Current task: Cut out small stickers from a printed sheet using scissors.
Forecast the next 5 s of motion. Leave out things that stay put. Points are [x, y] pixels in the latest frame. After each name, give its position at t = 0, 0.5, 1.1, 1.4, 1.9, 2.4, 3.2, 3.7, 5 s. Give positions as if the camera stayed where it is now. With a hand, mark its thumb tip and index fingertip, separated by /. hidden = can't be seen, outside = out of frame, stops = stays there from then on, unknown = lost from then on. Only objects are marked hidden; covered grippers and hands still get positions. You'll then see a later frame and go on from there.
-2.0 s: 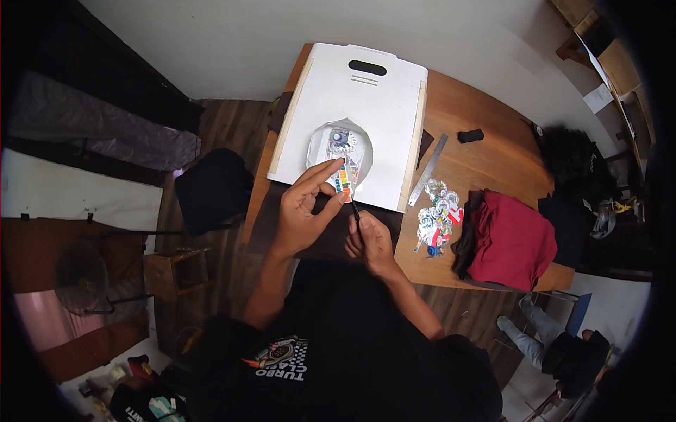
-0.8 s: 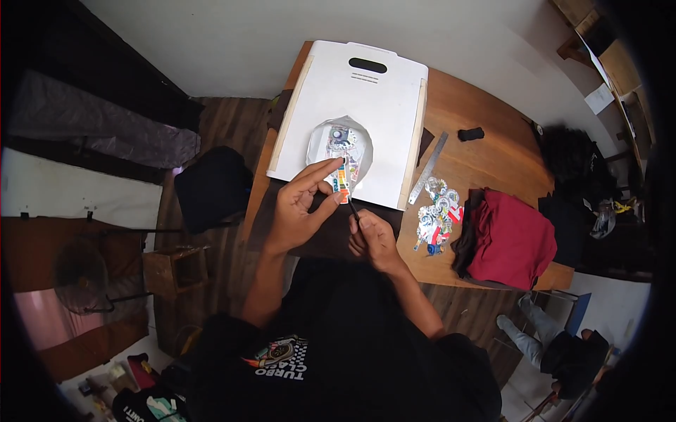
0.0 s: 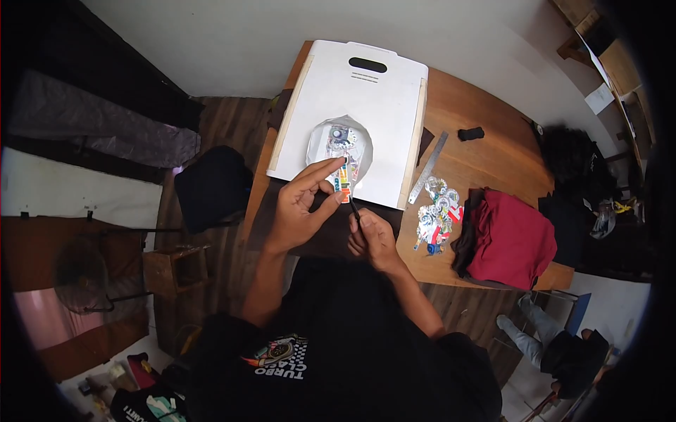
small colorful sticker: [342, 181] [342, 182] [342, 182] [341, 187] [340, 190] [342, 193] [343, 196] [342, 197] hidden

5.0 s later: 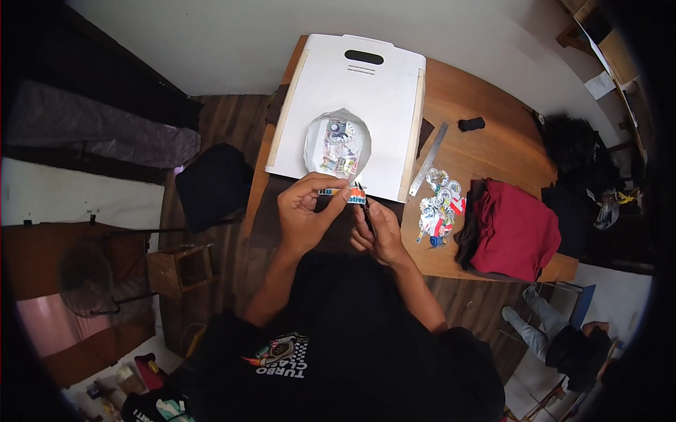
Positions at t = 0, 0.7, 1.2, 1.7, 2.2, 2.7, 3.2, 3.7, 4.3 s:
right hand: [371, 201]/[354, 219] [368, 210]/[356, 227] [371, 209]/[357, 225] [373, 208]/[359, 224] [383, 208]/[364, 223] [376, 210]/[360, 224] [372, 210]/[358, 225] stops

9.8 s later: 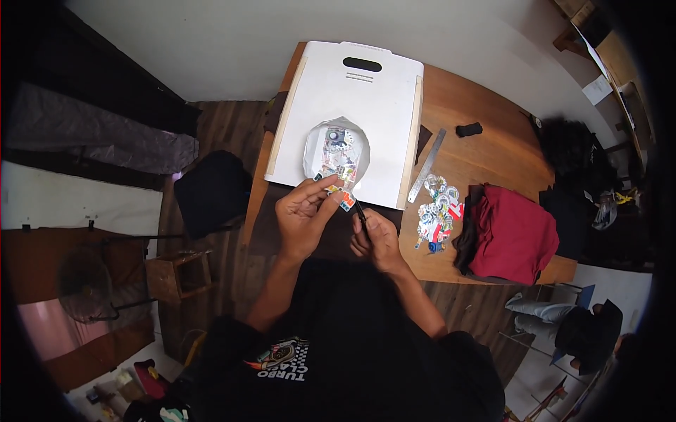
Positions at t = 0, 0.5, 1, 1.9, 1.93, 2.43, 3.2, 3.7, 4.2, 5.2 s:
small colorful sticker: [337, 193] [339, 194] [342, 196] [344, 198] [344, 198] [345, 201] [347, 203] [346, 202] [344, 199] [339, 193]
black thread snip scissors: [361, 215] [362, 217] [363, 217] [365, 216] [365, 216] [366, 215] [366, 213] [366, 214] [366, 214] [382, 193]
left hand: [336, 192]/[333, 170] [336, 195]/[335, 173] [341, 198]/[340, 175] [343, 199]/[340, 179] [343, 198]/[341, 178] [345, 199]/[342, 185] stops
right hand: [368, 215]/[353, 230] [368, 217]/[351, 227] [368, 214]/[352, 227] [370, 210]/[352, 226] [371, 209]/[352, 226] [371, 207]/[354, 225] [371, 207]/[355, 223] [371, 208]/[355, 223] [372, 207]/[356, 224] [387, 187]/[367, 195]

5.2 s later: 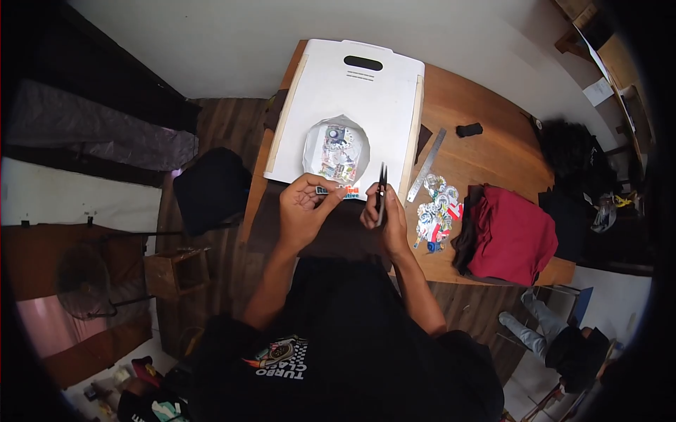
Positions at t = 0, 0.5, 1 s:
black thread snip scissors: [381, 192] [371, 197] [366, 210]
left hand: [337, 191]/[329, 182] [339, 190]/[334, 172] [342, 186]/[341, 166]
right hand: [385, 186]/[366, 194] [345, 199]/[347, 201] [370, 208]/[350, 208]

